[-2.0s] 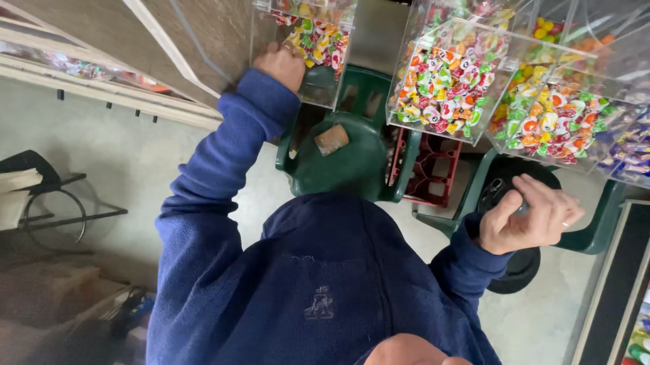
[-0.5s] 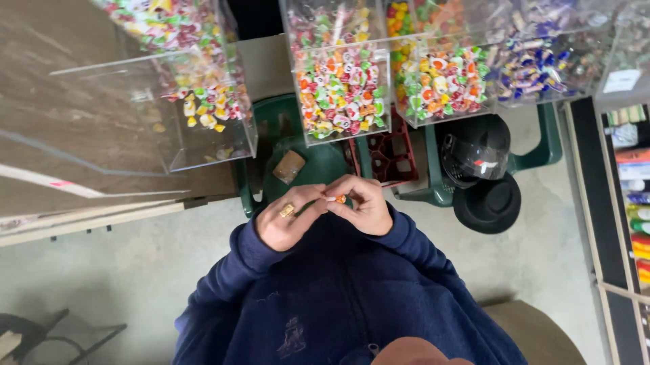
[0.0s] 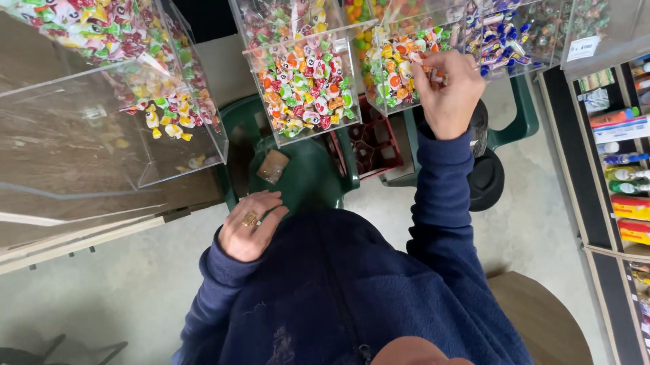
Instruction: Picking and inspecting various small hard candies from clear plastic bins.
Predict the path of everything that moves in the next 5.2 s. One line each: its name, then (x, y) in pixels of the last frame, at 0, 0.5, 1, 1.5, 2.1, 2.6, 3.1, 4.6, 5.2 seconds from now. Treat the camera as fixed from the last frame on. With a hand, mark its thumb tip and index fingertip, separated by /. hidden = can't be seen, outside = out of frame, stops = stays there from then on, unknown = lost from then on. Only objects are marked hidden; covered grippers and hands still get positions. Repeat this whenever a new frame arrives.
yellow wrapped candy: hidden hidden (179, 154) (181, 165) (332, 191) (371, 61) hidden hidden hidden
yellow wrapped candy: hidden hidden hidden (141, 122) (141, 122) (141, 122) hidden (129, 153) (379, 109)
left hand: (277, 215)/(282, 206) (135, 147)/(138, 138) (199, 148)/(172, 142) (197, 170)/(189, 155) (320, 197)/(331, 173) (278, 210)/(279, 198) (147, 124)/(147, 124) (156, 167)/(152, 165) (259, 198)/(254, 186)
right hand: (417, 64)/(429, 63) (385, 115)/(387, 105) (376, 150)/(381, 140) (425, 119)/(429, 119) (341, 192)/(344, 183) (371, 69)/(379, 68) (378, 101)/(373, 97) (306, 192)/(309, 178) (388, 107)/(405, 101)

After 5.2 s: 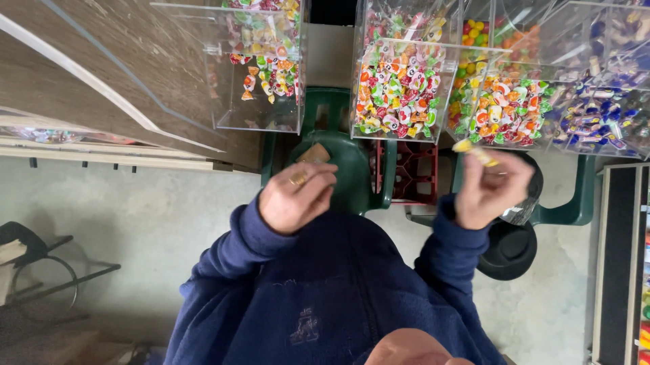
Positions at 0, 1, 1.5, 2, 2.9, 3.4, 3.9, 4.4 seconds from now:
left hand: (328, 189)/(331, 177) (263, 95)/(267, 79) (267, 101)/(270, 96) (350, 214)/(364, 206) (249, 88)/(252, 89) (275, 101)/(272, 78) (271, 102)/(262, 93) (365, 201)/(375, 189)
right hand: (475, 153)/(495, 154) (494, 134)/(516, 121) (456, 230)/(468, 190) (373, 215)/(377, 205) (492, 124)/(509, 110) (476, 187)/(489, 160) (407, 217)/(409, 196) (375, 206)/(384, 194)

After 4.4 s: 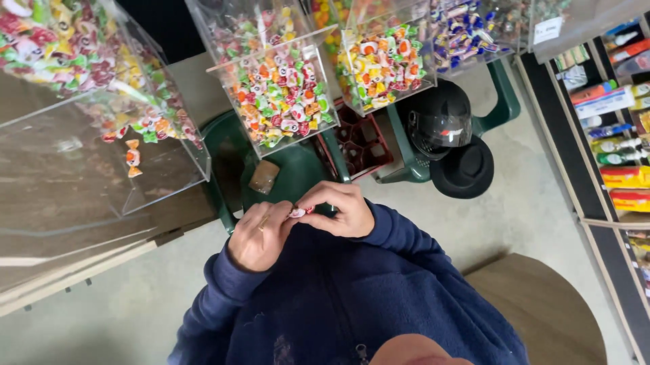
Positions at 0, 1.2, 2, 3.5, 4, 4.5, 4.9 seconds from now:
left hand: (292, 217)/(290, 205) (147, 198)/(145, 190) (143, 167)/(138, 156) unknown
right hand: (304, 217)/(305, 203) (409, 112)/(402, 99) (319, 191)/(321, 180) outside outside (432, 52)/(442, 30) (363, 156)/(378, 125)

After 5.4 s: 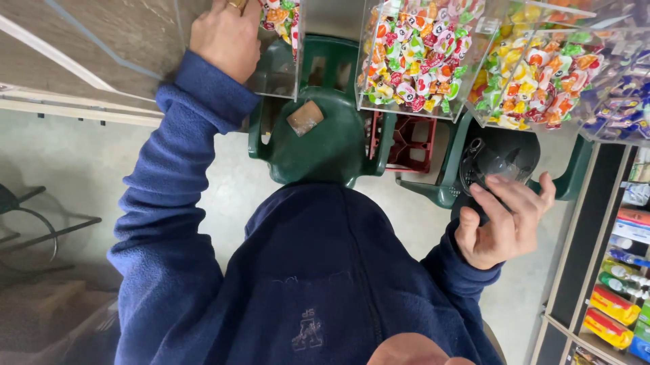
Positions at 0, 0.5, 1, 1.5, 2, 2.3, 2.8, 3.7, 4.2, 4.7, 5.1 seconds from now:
green wrapped candy: hidden hidden (264, 67) (376, 184) (575, 100) (560, 78) (560, 78) (560, 78) hidden hidden hidden
orange and white wrapped candy: hidden hidden hidden (253, 46) (253, 46) (253, 46) (268, 59) (302, 87) (386, 161) (378, 170) (401, 190)
orange and white wrapped candy: hidden hidden hidden hidden hidden hidden hidden hidden (402, 167) (548, 60) hidden
left hand: (251, 38)/(251, 16) (247, 27)/(249, 15) (253, 100)/(255, 89) (342, 198)/(356, 182) (348, 195)/(359, 182) (310, 163)/(311, 155) (248, 37)/(257, 24) (281, 110)/(290, 101) (368, 186)/(374, 170) (360, 186)/(364, 174) (377, 205)/(390, 185)
right hand: (466, 205)/(476, 188) (441, 195)/(456, 184) (370, 187)/(383, 165) (379, 190)/(393, 181) (560, 102)/(581, 111) (567, 109)/(566, 103) (503, 167)/(505, 158) (350, 170)/(362, 143) (414, 169)/(433, 159) (543, 71)/(553, 70) (401, 197)/(407, 179)

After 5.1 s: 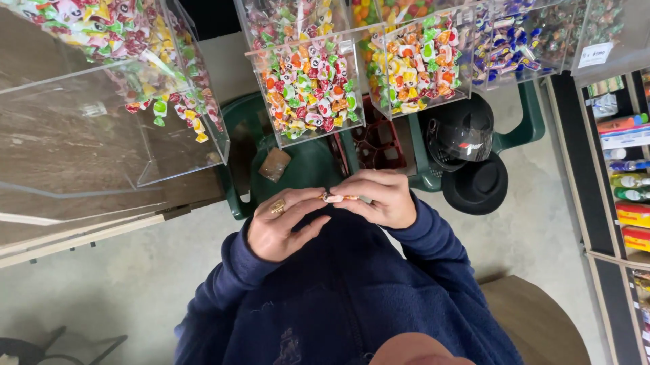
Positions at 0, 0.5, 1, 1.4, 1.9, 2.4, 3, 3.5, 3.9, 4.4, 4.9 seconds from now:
orange and white wrapped candy: (336, 199) (404, 44) hidden hidden hidden hidden hidden hidden hidden hidden hidden
yellow wrapped candy: (198, 127) (198, 127) (198, 127) (192, 128) (306, 229) (415, 57) hidden hidden hidden hidden hidden
left hand: (324, 220)/(323, 199) (303, 216)/(300, 196) (181, 121)/(192, 110) (182, 131)/(189, 126) (310, 236)/(314, 220) (290, 220)/(290, 201) (186, 125)/(177, 113) (185, 111)/(174, 96) (179, 119)/(165, 103) (286, 222)/(289, 208) (222, 177)/(219, 174)
right hand: (340, 204)/(337, 187) (409, 53)/(416, 52) (404, 128)/(415, 91) (385, 212)/(389, 171) (317, 224)/(321, 208) (416, 63)/(432, 56) (399, 114)/(401, 98) (373, 158)/(384, 150) (354, 172)/(367, 164) (305, 211)/(306, 199) (392, 46)/(396, 42)

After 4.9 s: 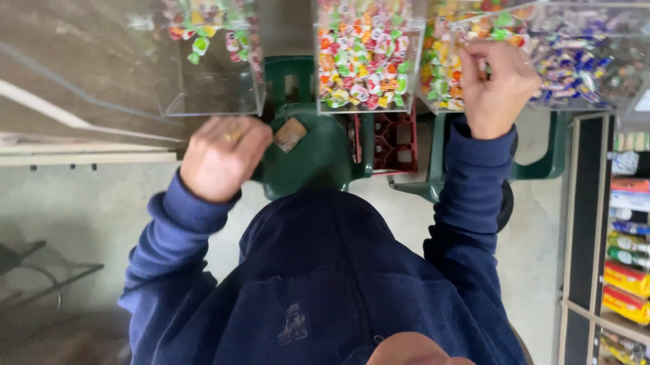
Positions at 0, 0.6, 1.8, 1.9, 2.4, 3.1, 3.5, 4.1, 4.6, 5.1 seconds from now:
green wrapped candy: (200, 47) hidden (470, 45) hidden hidden hidden hidden hidden hidden hidden
red and white wrapped candy: (233, 46) (233, 46) (233, 46) (233, 46) (262, 106) (307, 197) (381, 168) hidden hidden hidden
left hand: (261, 141)/(260, 136) (193, 46)/(185, 37) (208, 83)/(204, 75) (208, 73)/(205, 67) (229, 70)/(225, 49) (297, 197)/(289, 182) (324, 219)/(318, 186) (269, 182)/(261, 166) (210, 62)/(209, 31) (225, 84)/(216, 59)
right hand: (469, 50)/(476, 48) (443, 121)/(458, 105) (472, 64)/(481, 59) (474, 65)/(474, 58) (464, 129)/(478, 109) (330, 193)/(325, 183) (400, 164)/(408, 161) (467, 68)/(462, 60) (451, 142)/(459, 132) (366, 183)/(375, 173)

